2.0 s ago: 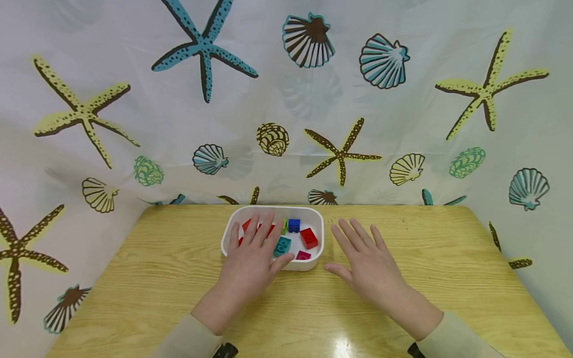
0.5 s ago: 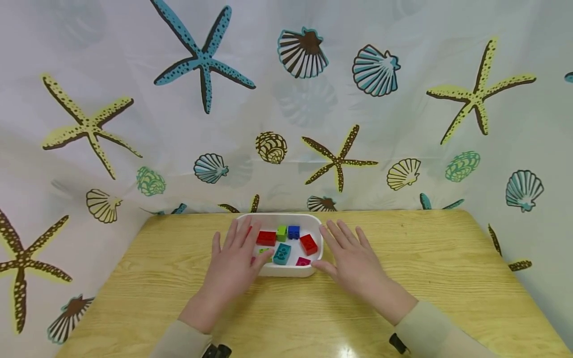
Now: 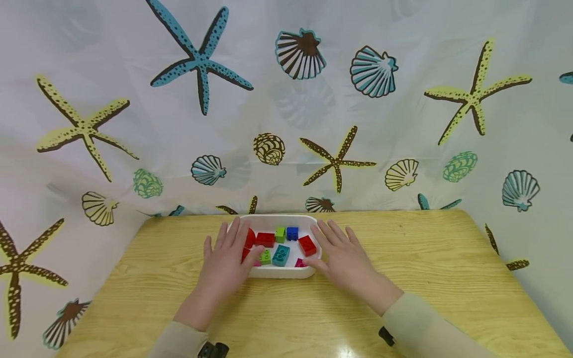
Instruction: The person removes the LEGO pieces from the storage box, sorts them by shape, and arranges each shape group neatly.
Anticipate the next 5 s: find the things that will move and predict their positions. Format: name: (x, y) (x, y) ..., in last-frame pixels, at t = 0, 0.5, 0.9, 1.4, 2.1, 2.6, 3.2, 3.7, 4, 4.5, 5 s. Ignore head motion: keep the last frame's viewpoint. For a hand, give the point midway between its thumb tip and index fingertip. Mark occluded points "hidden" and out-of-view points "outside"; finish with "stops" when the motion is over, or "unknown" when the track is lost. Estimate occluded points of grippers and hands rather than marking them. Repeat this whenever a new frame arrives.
white plastic storage box: (272, 247) (272, 247) (272, 247) (276, 247) (284, 247) stops
red LEGO brick: (307, 246) (307, 246) (307, 246) (307, 246) (307, 246) (307, 246) (311, 244) (311, 244) (310, 244) (309, 245) (307, 234)

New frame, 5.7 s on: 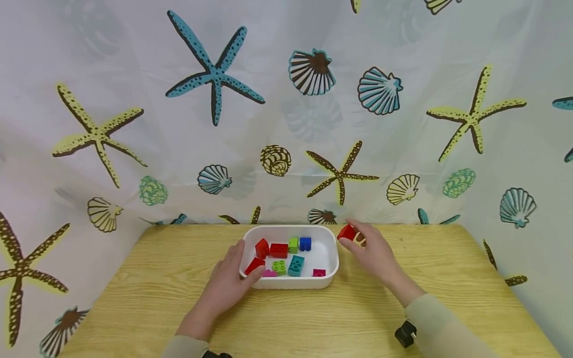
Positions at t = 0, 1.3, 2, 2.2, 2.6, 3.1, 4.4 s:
red LEGO brick: (347, 234) (364, 248) (363, 252) (359, 252) (350, 252) (345, 249) (346, 249)
right hand: (322, 225) (339, 236) (338, 242) (335, 243) (328, 242) stops

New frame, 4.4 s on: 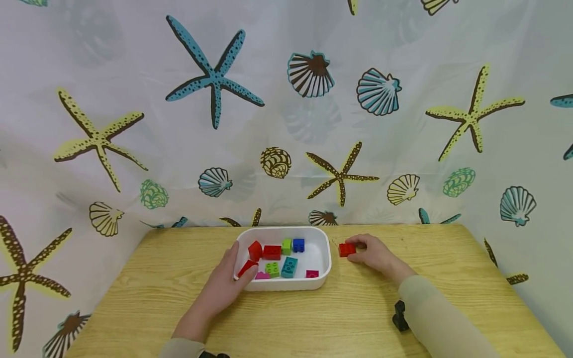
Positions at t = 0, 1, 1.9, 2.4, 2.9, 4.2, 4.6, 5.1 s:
red LEGO brick: (272, 253) (272, 253) (272, 253) (272, 253) (273, 250) (273, 252) (274, 250) (279, 240)
right hand: (326, 243) (308, 220) (259, 233) (254, 237) (254, 239) (256, 241) (258, 238) (263, 230)

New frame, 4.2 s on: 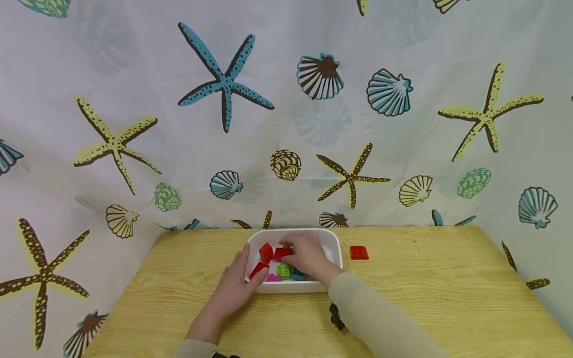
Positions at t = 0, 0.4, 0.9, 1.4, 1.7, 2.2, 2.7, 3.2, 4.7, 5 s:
red LEGO brick: (284, 254) (285, 251) (290, 241) (300, 233) (311, 229) (330, 230) (356, 229) (372, 236) (378, 253) (379, 252)
right hand: (266, 243) (268, 240) (273, 232) (284, 222) (294, 219) (309, 220) (334, 222) (349, 228) (356, 245) (356, 245)

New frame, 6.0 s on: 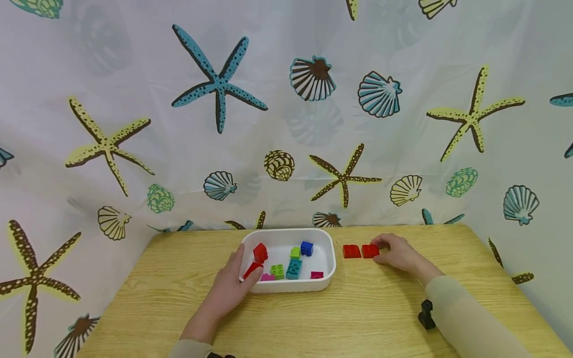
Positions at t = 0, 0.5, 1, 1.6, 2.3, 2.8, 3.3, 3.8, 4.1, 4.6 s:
right hand: (349, 245) (349, 236) (332, 223) (292, 223) (259, 232) (249, 238) (248, 243) (248, 244) (252, 241) (254, 243)

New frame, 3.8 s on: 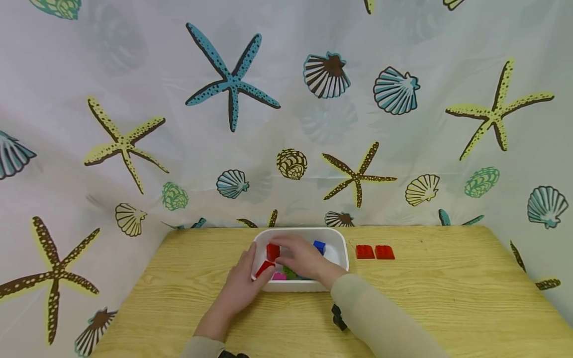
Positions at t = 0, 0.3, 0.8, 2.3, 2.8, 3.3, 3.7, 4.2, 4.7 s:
red LEGO brick: (273, 252) (274, 246) (279, 252) (282, 246) (297, 238) (321, 243) (346, 246) (377, 244) (400, 245)
right hand: (259, 243) (263, 240) (266, 242) (268, 237) (283, 230) (305, 235) (328, 237) (357, 236) (376, 236)

